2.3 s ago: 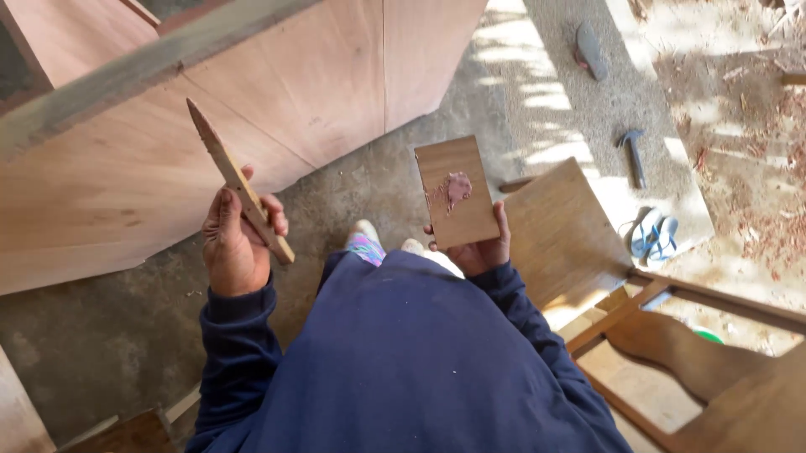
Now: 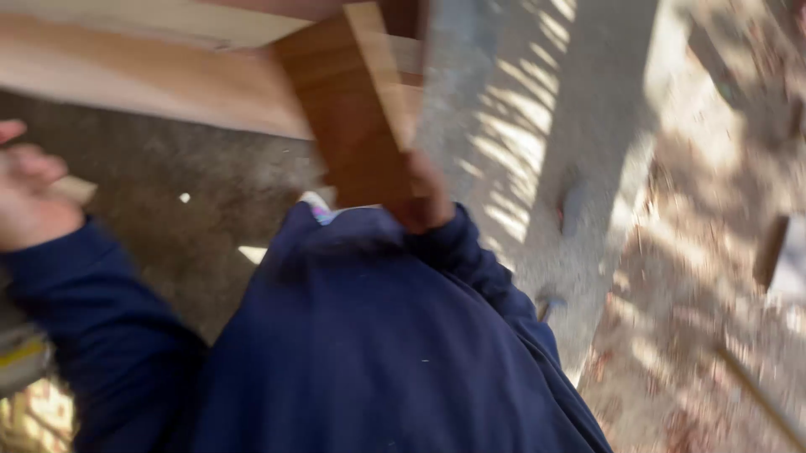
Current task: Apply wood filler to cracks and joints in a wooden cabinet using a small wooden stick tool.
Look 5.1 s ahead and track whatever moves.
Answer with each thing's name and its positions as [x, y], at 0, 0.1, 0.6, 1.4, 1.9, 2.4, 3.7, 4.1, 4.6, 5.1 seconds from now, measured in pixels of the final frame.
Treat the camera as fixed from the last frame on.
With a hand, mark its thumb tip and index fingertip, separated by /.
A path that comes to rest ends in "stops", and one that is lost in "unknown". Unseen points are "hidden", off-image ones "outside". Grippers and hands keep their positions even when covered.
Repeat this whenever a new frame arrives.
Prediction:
pointed wooden stick: hidden [8, 193] [101, 210] [77, 173] hidden hidden [38, 149] [12, 141] outside outside
small wooden board with pink filler: [345, 107] [369, 114] [422, 112] [427, 80] [454, 127] [503, 135] [523, 128] [508, 133] [462, 133] [465, 153]
unfinished wooden cabinet: [189, 44] [189, 44] [189, 44] [189, 44] hidden hidden [123, 118] [122, 103] [137, 94] [137, 89]
right hand: [420, 160]/[385, 144] [443, 162]/[403, 146] [441, 125]/[393, 80] [463, 101]/[430, 73] [481, 113]/[454, 116] [521, 122]/[501, 125] [551, 114]/[519, 126] [538, 116]/[506, 127] [496, 120]/[469, 118] [512, 137]/[462, 145]

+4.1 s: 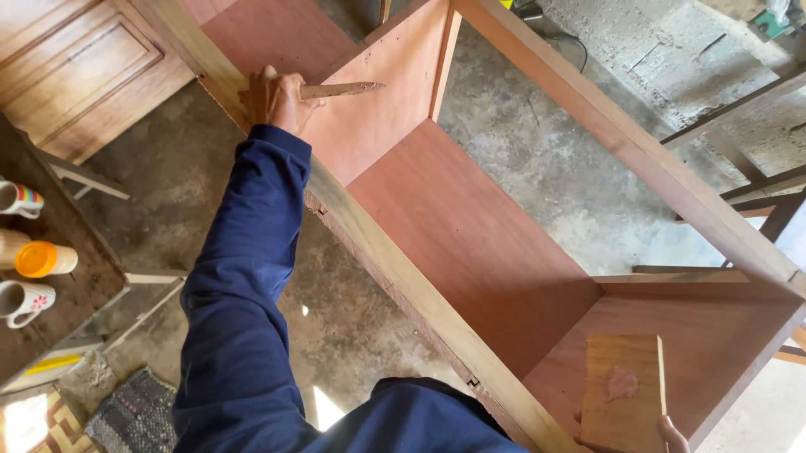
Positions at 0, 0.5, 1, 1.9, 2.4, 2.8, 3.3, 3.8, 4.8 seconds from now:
pointed wooden stick: [312, 91] [305, 63] [306, 54] [345, 19] [377, 228] [280, 397] outside [374, 426] [366, 398]
small wooden board with pink filler: [623, 391] [610, 380] [599, 396] [693, 388] outside outside [582, 382] [476, 366] [470, 363]
unfinished wooden cabinet: [422, 157] [427, 151] [428, 145] [500, 152] [430, 451] stops
left hand: [322, 103]/[302, 92] [318, 80]/[297, 68] [316, 74]/[296, 47] [375, 38]/[373, 29] [411, 258]/[421, 239] [336, 407]/[339, 390] outside [377, 446]/[368, 429] [376, 402]/[374, 391]
right hand: [667, 414]/[621, 381] [659, 413]/[618, 368] [658, 434]/[597, 382] outside/[675, 382] outside outside [617, 439]/[565, 371] [523, 396]/[463, 345] [524, 376]/[463, 352]

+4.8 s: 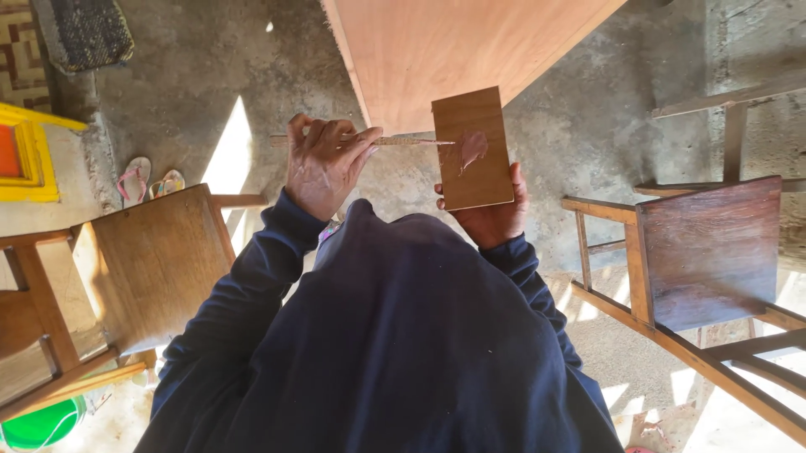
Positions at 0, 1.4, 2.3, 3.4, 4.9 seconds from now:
pointed wooden stick: [365, 140] [370, 130] [372, 137] [326, 91] [312, 86]
small wooden board with pink filler: [472, 148] [473, 145] [462, 148] [456, 190] outside
left hand: [373, 151]/[375, 132] [392, 141]/[396, 132] [392, 146]/[393, 137] [326, 91]/[330, 74] [305, 86]/[310, 66]
right hand: [522, 164]/[467, 143] [529, 156]/[468, 142] [516, 152]/[455, 142] [497, 197]/[443, 192] outside

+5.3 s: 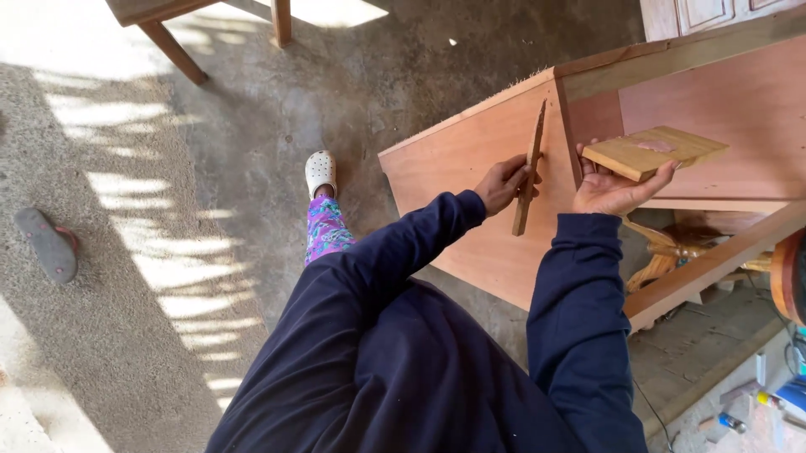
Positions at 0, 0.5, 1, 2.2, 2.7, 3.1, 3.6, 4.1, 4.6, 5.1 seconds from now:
pointed wooden stick: [531, 167] [507, 166] [508, 154] [508, 147] [495, 136] [486, 137] [479, 145] [471, 142] [463, 154] [464, 154]
small wooden board with pink filler: [652, 152] [624, 138] [627, 123] [628, 120] [624, 122] [605, 126] [594, 128] [585, 122] [582, 133] [576, 131]
left hand: [529, 164]/[542, 157] [505, 163]/[517, 157] [508, 152]/[515, 137] [510, 148]/[514, 131] [494, 135]/[502, 119] [487, 139]/[493, 121] [481, 146]/[483, 128] [475, 143]/[472, 127] [468, 157]/[461, 135] [467, 158]/[462, 136]
right hand: [676, 166]/[661, 139] [635, 154]/[626, 130] [633, 142]/[628, 117] [636, 142]/[636, 114] [634, 143]/[633, 114] [618, 146]/[617, 116] [605, 151]/[599, 119] [599, 144]/[586, 109] [597, 151]/[585, 119] [591, 149]/[583, 119]

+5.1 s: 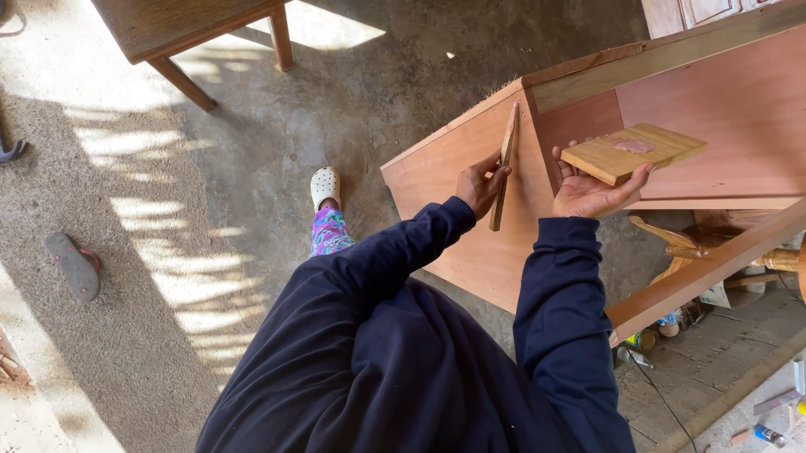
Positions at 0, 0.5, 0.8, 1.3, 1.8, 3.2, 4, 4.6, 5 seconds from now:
pointed wooden stick: [505, 166] [503, 173] [506, 174] [514, 172] [497, 141] [493, 118] [484, 114] [484, 107] [491, 102]
small wooden board with pink filler: [633, 152] [625, 152] [625, 155] [630, 154] [659, 164] [686, 133] [675, 121] [673, 119] [680, 117]
left hand: [508, 169]/[506, 148] [507, 171]/[506, 153] [510, 173]/[510, 157] [515, 172]/[515, 154] [499, 153]/[500, 136] [496, 128]/[504, 112] [495, 121]/[502, 101] [487, 115]/[494, 96] [494, 113]/[502, 93]
right hand: [651, 170]/[639, 144] [642, 170]/[633, 146] [642, 172]/[633, 150] [648, 172]/[636, 147] [677, 182]/[662, 157] [716, 154]/[667, 120] [706, 142]/[656, 110] [705, 139]/[657, 108] [712, 137]/[663, 106]

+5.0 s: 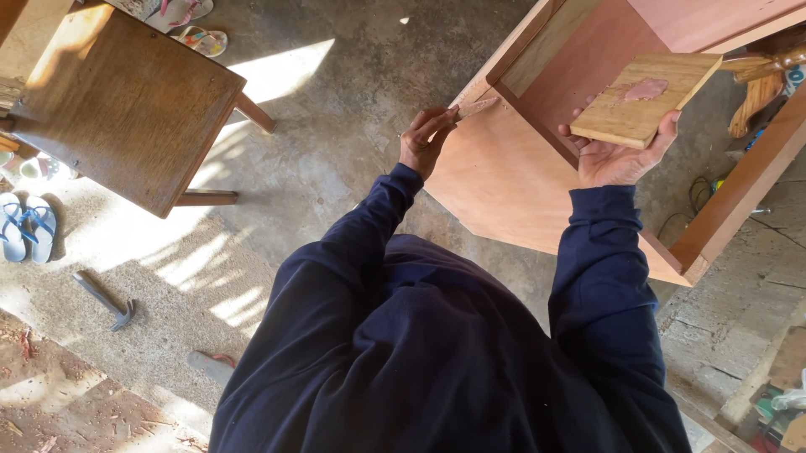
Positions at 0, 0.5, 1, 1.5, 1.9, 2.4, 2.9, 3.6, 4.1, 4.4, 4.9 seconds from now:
pointed wooden stick: [450, 118] [439, 112] [440, 109] [429, 100] [435, 108] [473, 156] [486, 146] [496, 139] [495, 147] [496, 151] [485, 142]
small wooden board with pink filler: [645, 98] [637, 94] [641, 89] [637, 92] [638, 95] [664, 115] [674, 151] [693, 156] [688, 162] [689, 171] [688, 163]
left hand: [455, 128]/[458, 108] [444, 120]/[446, 102] [445, 117]/[450, 98] [436, 107]/[441, 91] [441, 117]/[447, 100] [474, 165]/[477, 146] [490, 157]/[494, 138] [499, 149]/[503, 129] [497, 156]/[503, 135] [499, 160]/[505, 140] [490, 151]/[494, 130]
right hand: [682, 118]/[626, 85] [674, 115]/[618, 81] [676, 110]/[619, 78] [675, 113]/[616, 80] [676, 115]/[616, 82] [701, 138]/[644, 100] [710, 176]/[671, 131] [721, 186]/[687, 136] [716, 194]/[683, 143] [721, 205]/[684, 151] [717, 200]/[683, 143]

